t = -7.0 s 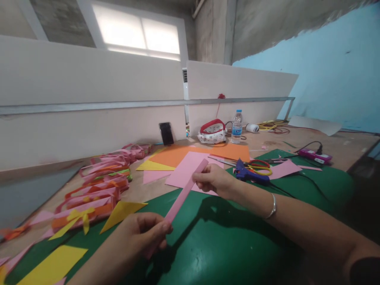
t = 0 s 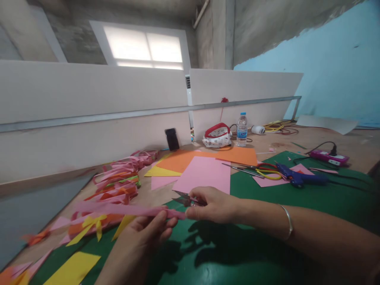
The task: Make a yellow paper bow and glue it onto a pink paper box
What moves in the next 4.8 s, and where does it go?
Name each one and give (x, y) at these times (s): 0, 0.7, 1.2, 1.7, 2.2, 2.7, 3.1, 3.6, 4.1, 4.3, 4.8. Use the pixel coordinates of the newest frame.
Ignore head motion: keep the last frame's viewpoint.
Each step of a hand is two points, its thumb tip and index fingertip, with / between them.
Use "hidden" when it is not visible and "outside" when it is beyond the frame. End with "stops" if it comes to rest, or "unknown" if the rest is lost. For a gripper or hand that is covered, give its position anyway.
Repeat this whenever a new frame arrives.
pink paper strip: (131, 210) (122, 211) (118, 209) (119, 209) (121, 209) (121, 209) (122, 209) (123, 209) (124, 209) (127, 210) (153, 221)
small thread snips: (189, 200) (182, 214) (182, 214) (182, 216) (182, 216) (182, 216) (182, 216) (181, 216) (188, 200) (193, 205) (191, 231)
left hand: (170, 214)/(173, 212) (175, 216)/(169, 213) (173, 214)/(166, 213) (174, 215)/(167, 213) (174, 215)/(167, 213) (172, 214)/(166, 212) (174, 215)/(167, 213) (174, 216)/(168, 215) (173, 215)/(169, 213) (178, 216)/(173, 217) (125, 197)/(136, 194)
right hand: (183, 219)/(192, 214) (183, 225)/(191, 231) (184, 223)/(193, 229) (185, 224)/(194, 231) (185, 224)/(192, 231) (184, 223)/(188, 232) (184, 223)/(187, 232) (184, 223)/(185, 231) (185, 198)/(188, 211) (179, 225)/(186, 220) (191, 252)/(201, 243)

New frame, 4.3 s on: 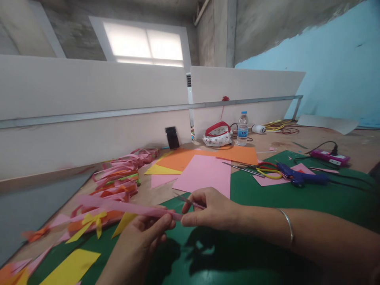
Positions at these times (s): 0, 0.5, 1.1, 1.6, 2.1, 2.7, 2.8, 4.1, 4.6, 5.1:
pink paper strip: (128, 207) (154, 218) (153, 189) (167, 190) (192, 232) (189, 241) (189, 241) (190, 239) (189, 243) (189, 243)
small thread snips: (194, 203) (191, 229) (207, 166) (209, 166) (173, 198) (171, 213) (171, 213) (173, 215) stops
left hand: (179, 214)/(173, 215) (125, 195)/(136, 192) (122, 196)/(124, 195) (145, 198)/(140, 201) (163, 203)/(160, 209) (168, 208)/(170, 210) (168, 208)/(170, 211) (172, 208)/(171, 214) stops
right hand: (179, 223)/(187, 218) (192, 249)/(201, 241) (201, 178)/(205, 178) (209, 181)/(213, 179) (170, 208)/(174, 214) (172, 225)/(161, 233) (173, 225)/(162, 233) (177, 222)/(171, 234) (179, 226)/(169, 236) (179, 225)/(173, 236)

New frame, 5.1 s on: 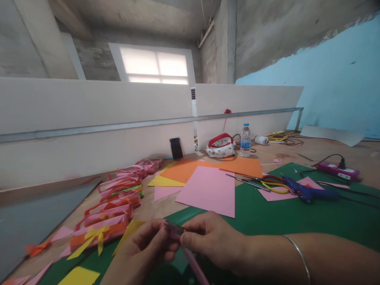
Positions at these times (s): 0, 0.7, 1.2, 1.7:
right hand: (183, 243)/(177, 254) (182, 242)/(178, 257) (181, 241)/(179, 257) (183, 240)/(189, 253)

